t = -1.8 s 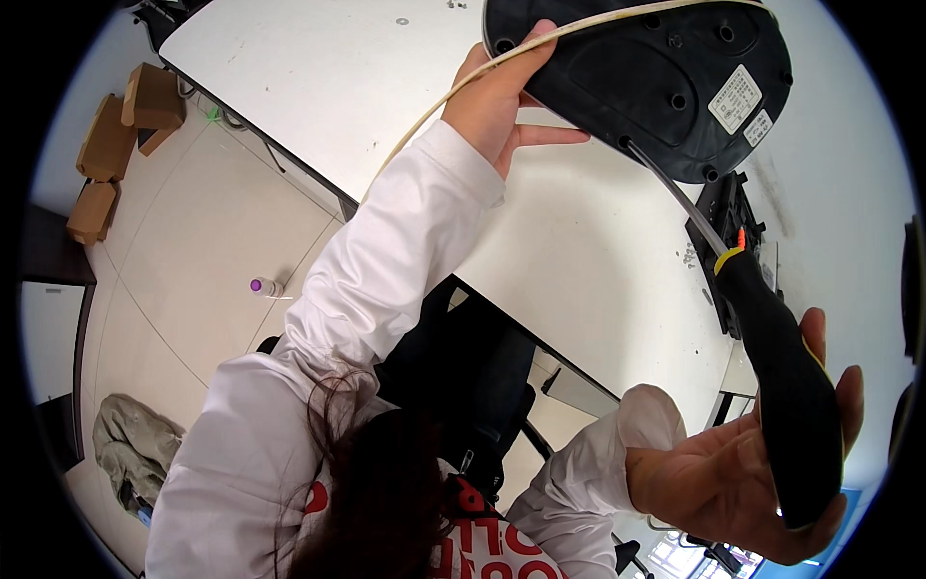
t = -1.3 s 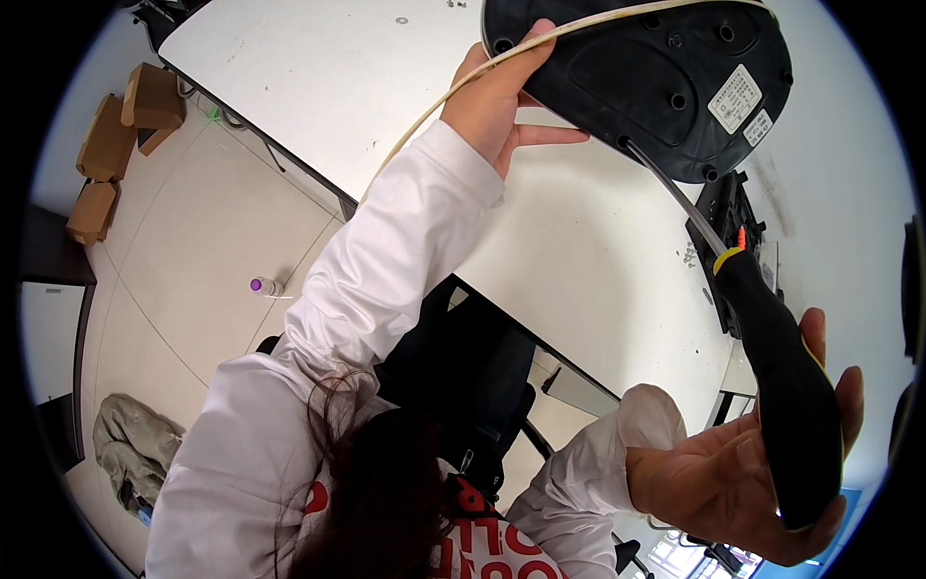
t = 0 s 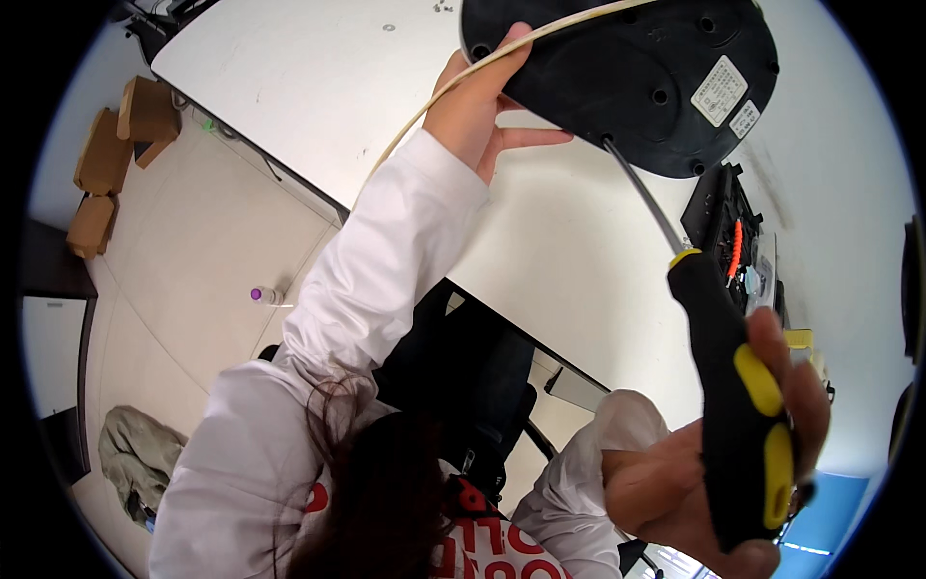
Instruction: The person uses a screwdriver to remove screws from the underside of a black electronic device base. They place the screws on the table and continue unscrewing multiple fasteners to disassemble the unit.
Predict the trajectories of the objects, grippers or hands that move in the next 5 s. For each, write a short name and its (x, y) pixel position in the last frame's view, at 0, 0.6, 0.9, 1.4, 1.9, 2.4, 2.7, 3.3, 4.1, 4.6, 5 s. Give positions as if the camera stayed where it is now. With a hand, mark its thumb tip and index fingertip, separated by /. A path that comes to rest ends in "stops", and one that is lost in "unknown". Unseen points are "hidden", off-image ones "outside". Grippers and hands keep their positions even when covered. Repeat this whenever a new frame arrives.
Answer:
electric fan with black base: (631, 68) (621, 36) (616, 33) (608, 35) (621, 53) (601, 76) (604, 69) (590, 52) (601, 53) (592, 49) hidden
black and yellow screwdriver: (706, 297) (644, 267) (625, 269) (614, 275) (688, 315) (681, 346) (668, 343) (638, 344) (627, 356) (637, 346) (631, 348)
left hand: (532, 35)/(536, 43) (515, 34)/(546, 48) (508, 33)/(538, 41) (502, 38)/(531, 42) (513, 50)/(539, 54) (528, 99)/(536, 85) (533, 112)/(542, 94) (511, 97)/(535, 92) (516, 101)/(539, 101) (505, 102)/(532, 97) unknown
right hand: (761, 450)/(762, 294) (465, 446)/(550, 568) (423, 390)/outside (427, 511)/(527, 469) (560, 485)/(726, 522) (632, 454)/(719, 449) (637, 430)/(692, 451) (610, 446)/(671, 469) (605, 444)/(653, 487) (615, 453)/(655, 469) (609, 447)/(646, 471)

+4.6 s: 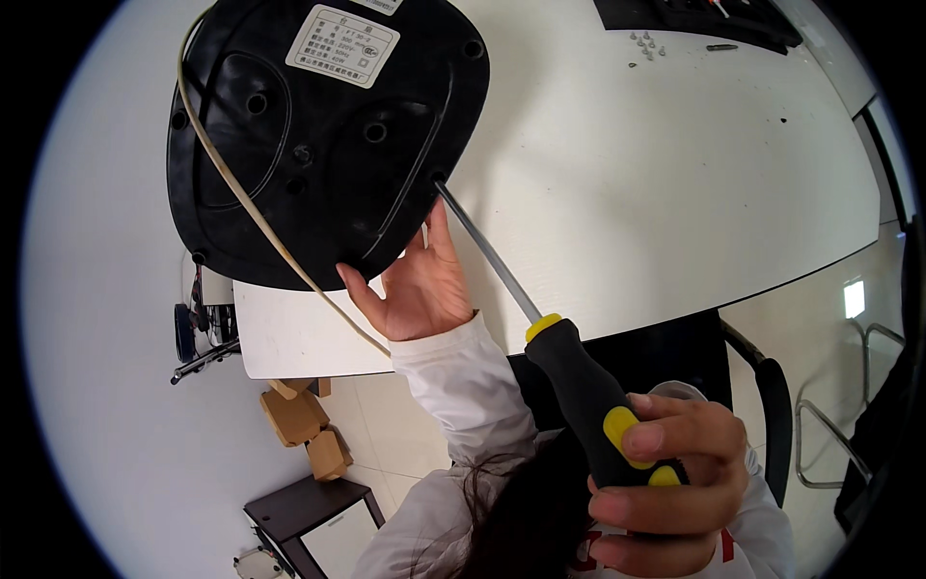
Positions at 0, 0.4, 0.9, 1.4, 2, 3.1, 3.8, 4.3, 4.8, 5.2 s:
electric fan with black base: (315, 142) hidden hidden hidden (313, 142) (316, 143) (320, 138) (321, 141) (333, 134) (395, 117)
black and yellow screwdriver: (560, 356) (564, 357) (567, 352) (569, 355) (574, 354) (582, 326) (550, 352) (550, 351) (605, 316) (650, 245)
right hand: (587, 496)/(593, 532) (593, 483)/(599, 527) (594, 476)/(612, 526) (597, 462)/(618, 525) (601, 474)/(623, 525) (598, 471)/(660, 500) (554, 510)/(586, 560) (558, 501)/(597, 558) (646, 505)/(825, 442) (710, 344)/(741, 293)

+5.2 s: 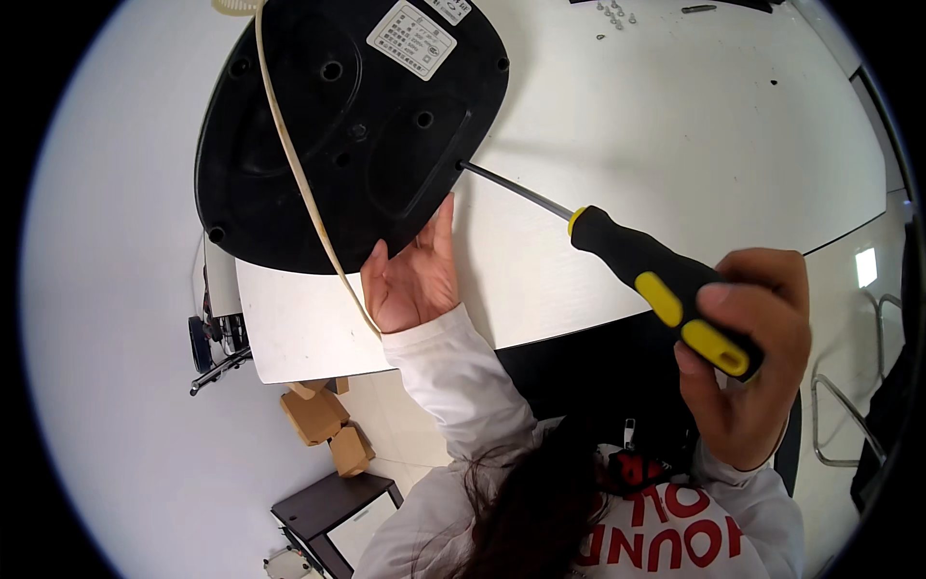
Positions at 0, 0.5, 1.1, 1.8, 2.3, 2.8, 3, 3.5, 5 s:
left hand: (377, 243)/(374, 195) (396, 240)/(389, 196) stops
right hand: (684, 344)/(712, 289) (658, 320)/(675, 300) (665, 324)/(682, 316) (667, 322)/(677, 315) (667, 322)/(682, 316) (661, 318)/(676, 311) (652, 324)/(664, 317) (659, 320)/(673, 316) (635, 331)/(669, 311)

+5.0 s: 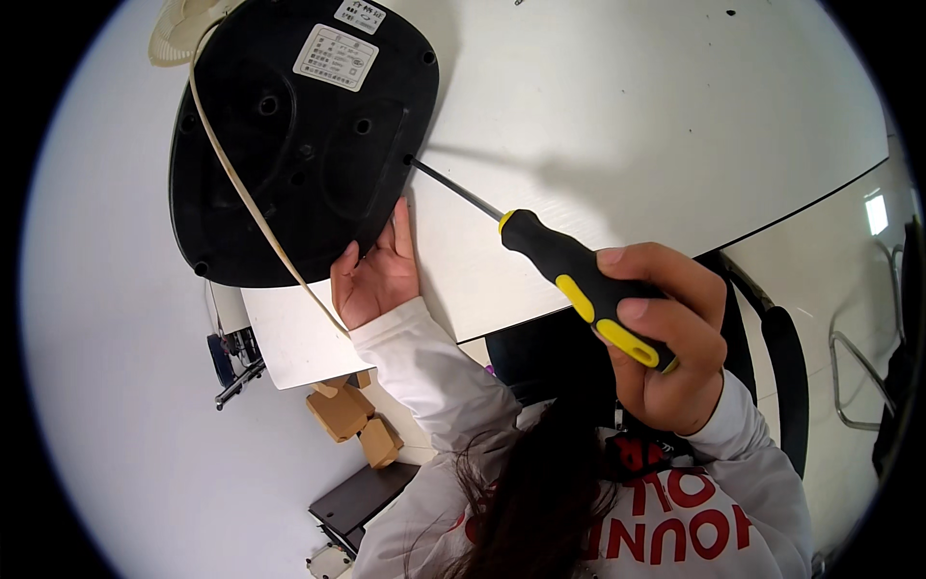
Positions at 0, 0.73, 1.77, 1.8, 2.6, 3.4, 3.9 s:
electric fan with black base: (299, 140) (309, 136) (315, 135) (312, 136) (322, 153) stops
black and yellow screwdriver: (530, 239) (543, 241) (558, 232) (569, 215) (616, 199) (616, 257) (567, 272)
left hand: (351, 247)/(339, 199) (355, 244)/(353, 199) (360, 247)/(353, 199) (359, 248)/(353, 199) (335, 242)/(317, 213) (385, 276)/(355, 246) (384, 266)/(346, 237)
right hand: (595, 320)/(618, 302) (589, 356)/(602, 348) (624, 318)/(665, 274) (633, 296)/(677, 245) (665, 248)/(675, 205) (673, 310)/(676, 257) (604, 339)/(637, 271)

